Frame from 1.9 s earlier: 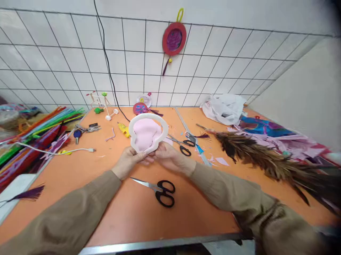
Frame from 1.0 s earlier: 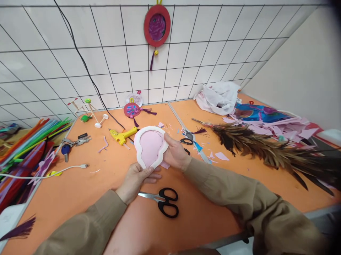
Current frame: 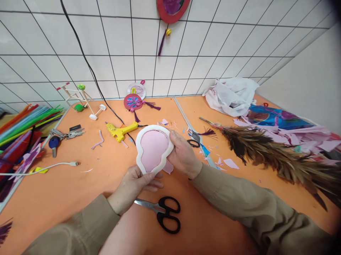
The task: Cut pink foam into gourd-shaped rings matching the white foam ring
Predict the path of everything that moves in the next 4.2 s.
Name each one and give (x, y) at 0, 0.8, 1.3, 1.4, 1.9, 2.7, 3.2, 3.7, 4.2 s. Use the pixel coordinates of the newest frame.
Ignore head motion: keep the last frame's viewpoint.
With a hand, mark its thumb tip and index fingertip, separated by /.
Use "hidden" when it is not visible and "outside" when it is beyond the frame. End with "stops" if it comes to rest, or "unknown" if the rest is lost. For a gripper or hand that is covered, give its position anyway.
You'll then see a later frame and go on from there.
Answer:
white foam ring stacked with pink foam cutouts: (155, 149) (153, 149) (156, 146) (156, 146) (155, 150) (144, 143) (144, 143) (144, 144) (142, 142)
left hand: (158, 172)/(158, 171) (158, 172)/(159, 172) (153, 169)/(158, 167) (149, 164)/(156, 166) (147, 161)/(152, 161) (141, 154)/(143, 152) stops
right hand: (168, 128)/(157, 128) (165, 131)/(158, 130) (167, 127)/(161, 127) (167, 127)/(161, 127) (164, 130)/(160, 132) (155, 145)/(152, 145) (154, 146)/(152, 145) (154, 145)/(151, 145) (153, 146)/(149, 144)

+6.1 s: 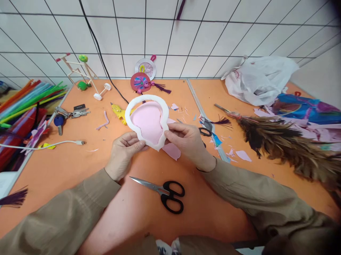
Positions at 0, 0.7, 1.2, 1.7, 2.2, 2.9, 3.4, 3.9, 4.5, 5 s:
white foam ring stacked with pink foam cutouts: (148, 121) (147, 121) (146, 122) (146, 124) (146, 125) (148, 125) (145, 123) (136, 119) (132, 116) (127, 112)
large black-handled scissors: (163, 191) (163, 191) (163, 191) (163, 191) (163, 191) (163, 191) hidden hidden (160, 191) (157, 184)
left hand: (148, 141)/(145, 136) (151, 144)/(150, 141) (151, 143)/(151, 137) (153, 146)/(155, 143) (152, 147)/(154, 144) (151, 148)/(154, 143) (153, 147)/(154, 143) (147, 140)/(147, 138) (143, 136)/(143, 133) (138, 131)/(138, 129)

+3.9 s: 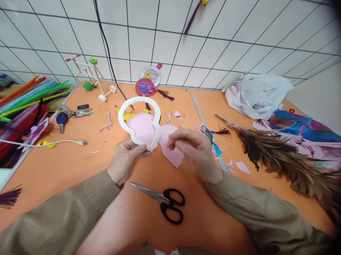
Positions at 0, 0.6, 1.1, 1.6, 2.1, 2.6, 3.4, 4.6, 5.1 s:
white foam ring stacked with pink foam cutouts: (141, 123) (137, 120) (132, 115) (136, 116) (144, 118) (146, 119) (151, 121) (168, 134) (169, 136)
large black-handled scissors: hidden (161, 198) (158, 191) (169, 157) (172, 150) (173, 148) (172, 151) (177, 151) (177, 151)
left hand: (151, 145)/(150, 142) (147, 140)/(147, 138) (142, 135)/(142, 133) (143, 136)/(144, 136) (140, 139)/(142, 139) (138, 140)/(140, 146) (142, 141)/(145, 140) (146, 144)/(145, 151) (146, 144)/(141, 152)
right hand: (173, 133)/(170, 129) (171, 208)/(164, 200) (170, 200)/(154, 193) (176, 166)/(164, 156) (181, 158)/(173, 148) (181, 156)/(176, 147) (179, 159)/(174, 150) (187, 156)/(178, 152) unknown

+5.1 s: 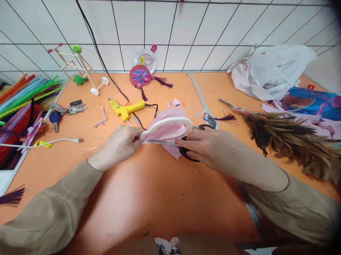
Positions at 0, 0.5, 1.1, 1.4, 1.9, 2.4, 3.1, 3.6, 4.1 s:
white foam ring stacked with pink foam cutouts: (166, 127) (166, 128) (158, 117) (153, 112) (151, 111) (154, 112) (159, 115) (162, 118) (159, 116)
large black-handled scissors: (175, 143) (175, 144) (178, 144) (177, 144) (172, 145) (169, 148) stops

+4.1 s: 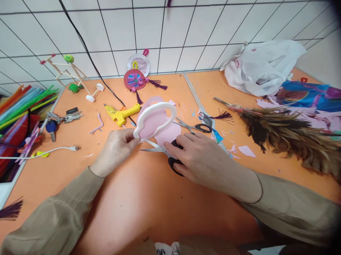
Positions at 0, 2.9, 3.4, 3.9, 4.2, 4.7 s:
white foam ring stacked with pink foam cutouts: (155, 119) (149, 116) (149, 116) (145, 113) (148, 114) (129, 107)
left hand: (143, 138)/(144, 139) (145, 138)/(144, 138) (145, 139)/(144, 138) (144, 137)/(143, 136) (145, 137)/(144, 137) (139, 132)/(139, 129)
right hand: (177, 156)/(169, 148) (180, 156)/(174, 158) unknown

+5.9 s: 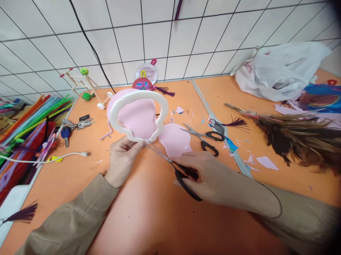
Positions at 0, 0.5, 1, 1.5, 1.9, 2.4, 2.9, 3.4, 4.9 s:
white foam ring stacked with pink foam cutouts: (137, 115) (140, 117) (143, 117) (148, 118) (146, 117) (146, 117) (145, 117) (149, 120) (145, 119)
large black-handled scissors: (172, 163) (172, 162) (177, 161) (175, 160) (174, 160) (175, 160) (176, 160) (178, 160) (179, 160)
right hand: (180, 176)/(191, 181) (183, 175)/(188, 180) (185, 169)/(182, 165) (185, 168)/(181, 164) (184, 168)/(180, 164) (184, 168)/(177, 160) (191, 166)/(182, 162) (189, 168)/(186, 165) (190, 167)/(185, 166)

